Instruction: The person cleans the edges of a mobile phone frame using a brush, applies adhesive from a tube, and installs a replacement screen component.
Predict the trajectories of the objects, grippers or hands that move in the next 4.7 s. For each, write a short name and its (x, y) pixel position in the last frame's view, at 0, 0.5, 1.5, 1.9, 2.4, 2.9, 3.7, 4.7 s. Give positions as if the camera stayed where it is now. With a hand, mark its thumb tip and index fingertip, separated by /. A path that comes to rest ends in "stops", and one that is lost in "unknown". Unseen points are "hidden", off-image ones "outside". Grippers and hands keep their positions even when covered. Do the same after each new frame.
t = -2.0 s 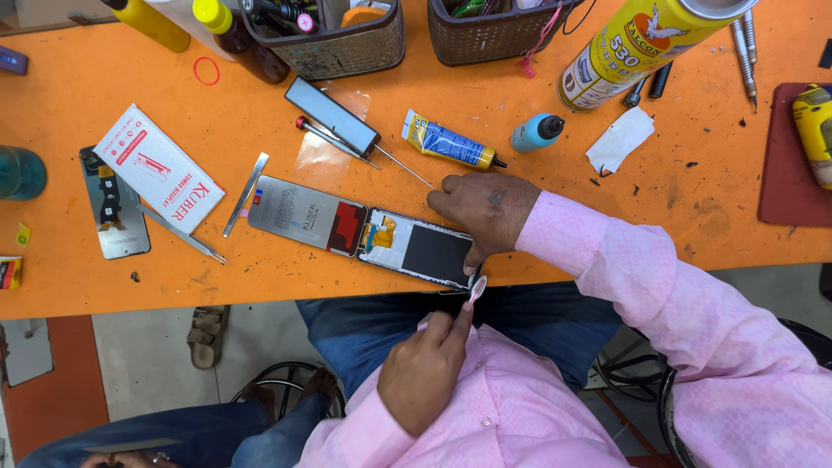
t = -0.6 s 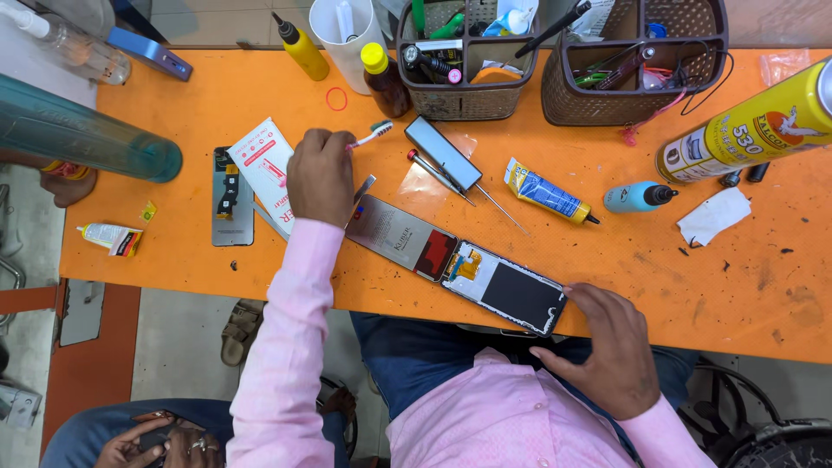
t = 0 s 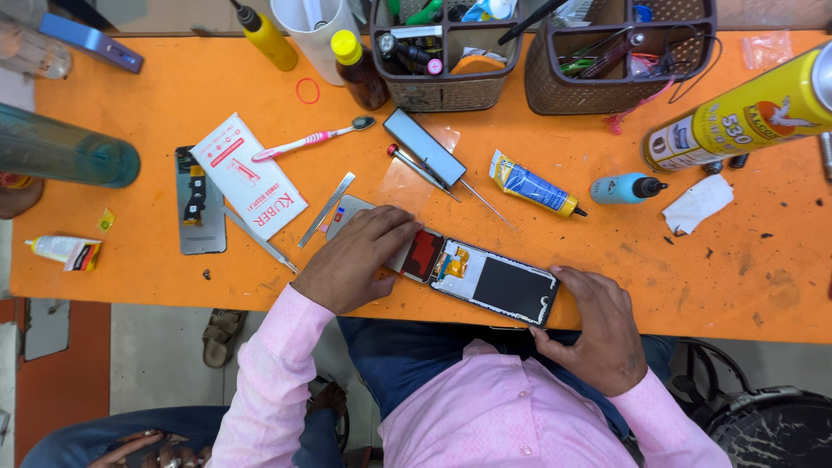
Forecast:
yellow and blue adhesive tube: (534, 189) (534, 189) (538, 308) (534, 372) (529, 368) (518, 305) (524, 299) (527, 301)
open phone frame: (495, 282) (509, 274) stops
silver-backed replacement screen: (394, 242) (396, 253) (384, 262) stops
left hand: (386, 282)/(416, 224) (414, 298)/(433, 235) (516, 318)/(544, 286) (480, 413)/(487, 322) (540, 396)/(540, 344) (536, 318)/(514, 281) (534, 310)/(521, 275) (535, 312)/(524, 278)
right hand: (540, 332)/(559, 267) (562, 316)/(579, 242) (581, 358)/(592, 289) (563, 392)/(557, 359) (569, 392)/(579, 356) (572, 325)/(610, 264) (556, 318)/(572, 256) (555, 317)/(571, 256)

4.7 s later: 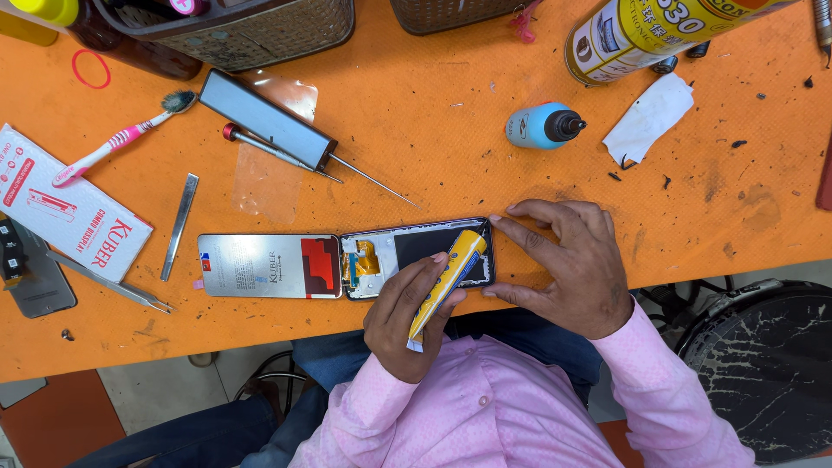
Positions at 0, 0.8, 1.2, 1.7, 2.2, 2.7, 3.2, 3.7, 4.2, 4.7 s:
yellow and blue adhesive tube: (446, 286) (456, 297) (457, 303) (455, 299) (452, 290) (369, 283) (423, 319) (428, 312) (427, 301) (424, 263)
left hand: (462, 293)/(439, 258) (473, 305)/(450, 268) (478, 311)/(453, 274) (474, 307)/(451, 271) (470, 297)/(445, 261) (380, 293)/(363, 260) (445, 321)/(430, 288) (453, 316)/(437, 283) (446, 305)/(436, 279) (444, 269)/(439, 253)

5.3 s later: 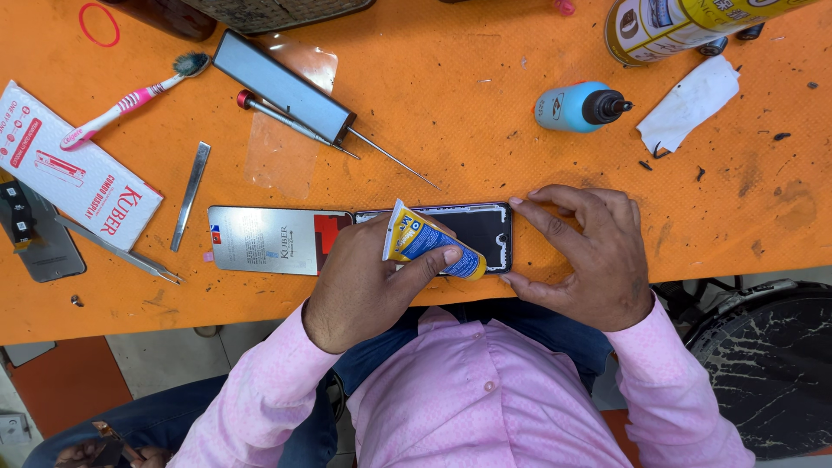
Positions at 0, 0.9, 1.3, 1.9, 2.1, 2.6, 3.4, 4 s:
yellow and blue adhesive tube: (433, 247) (409, 250) (396, 250) (373, 253) (366, 254) (347, 255) (320, 256) (306, 257)
left hand: (455, 254)/(446, 240) (432, 255)/(427, 243) (420, 256)/(413, 243) (394, 260)/(384, 244) (387, 261)/(374, 245) (366, 263)/(354, 248) (342, 262)/(333, 245) (329, 262)/(315, 246)

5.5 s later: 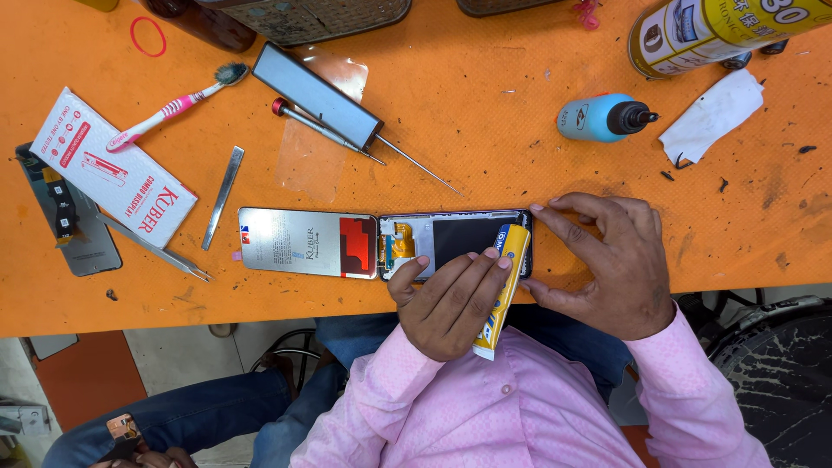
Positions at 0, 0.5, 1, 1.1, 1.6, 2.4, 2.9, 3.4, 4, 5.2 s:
yellow and blue adhesive tube: (501, 289) (497, 288) (490, 288) (488, 287) (481, 287) (467, 287) (466, 288) (459, 288) (452, 289) (434, 288)
left hand: (500, 280)/(502, 259) (494, 280)/(495, 258) (486, 281)/(489, 257) (484, 280)/(486, 256) (477, 280)/(479, 258) (466, 280)/(465, 259) (465, 279)/(461, 259) (456, 279)/(455, 260) (451, 279)/(447, 260) (434, 279)/(426, 262)
right hand: (529, 281)/(538, 211) (529, 280)/(536, 210) (531, 280)/(537, 211) (531, 280)/(537, 211) (535, 281)/(541, 211) (537, 281)/(545, 210) (541, 281)/(545, 210) (543, 281)/(546, 209) (548, 279)/(547, 206) (553, 277)/(556, 205)

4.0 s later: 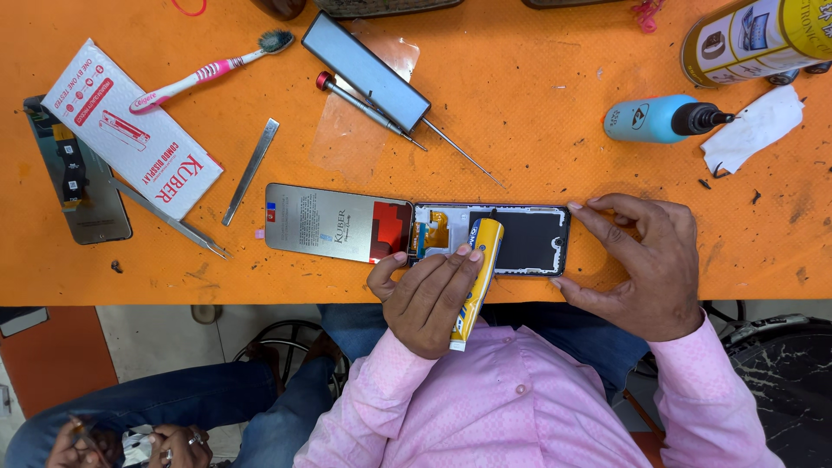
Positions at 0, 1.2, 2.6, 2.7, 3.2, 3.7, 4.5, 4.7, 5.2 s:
yellow and blue adhesive tube: (476, 282) (457, 280) (435, 278) (435, 279) (424, 278) (420, 276) (427, 311) (469, 322) (434, 238)
left hand: (474, 272)/(475, 252) (456, 271)/(453, 253) (429, 271)/(424, 251) (428, 271)/(423, 252) (421, 269)/(415, 252) (421, 266)/(410, 252) (431, 328)/(418, 285) (477, 349)/(464, 295) (415, 280)/(387, 235)
right hand: (564, 280)/(574, 207) (569, 278)/(582, 207) (573, 278)/(585, 207) (573, 277)/(586, 206) (572, 275)/(587, 205) (576, 276)/(590, 204) (529, 366)/(541, 283) (509, 342)/(511, 293) (466, 256)/(470, 214)

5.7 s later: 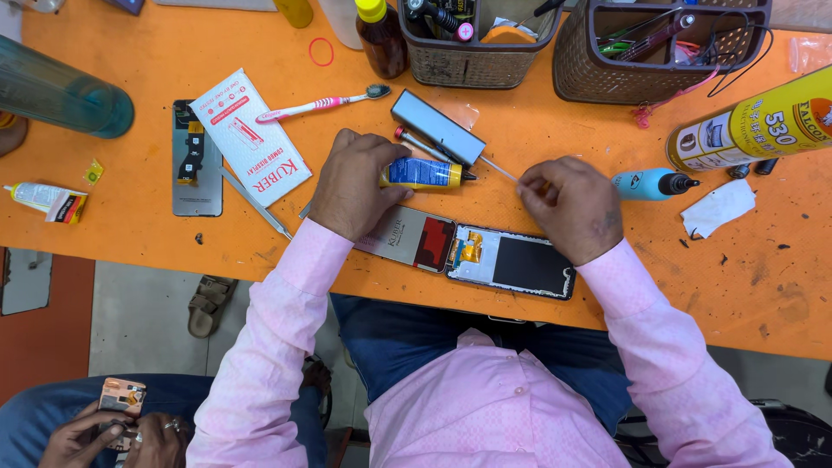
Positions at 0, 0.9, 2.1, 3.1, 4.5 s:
silver-backed replacement screen: (403, 235) (403, 235) (404, 233) (369, 228) (369, 229)
left hand: (405, 195)/(406, 154) (384, 269)/(372, 251) (389, 241)/(404, 231) stops
right hand: (521, 194)/(528, 184) (479, 258)/(478, 236) (424, 273)/(415, 189) (344, 229)/(337, 208) (340, 232)/(334, 204)

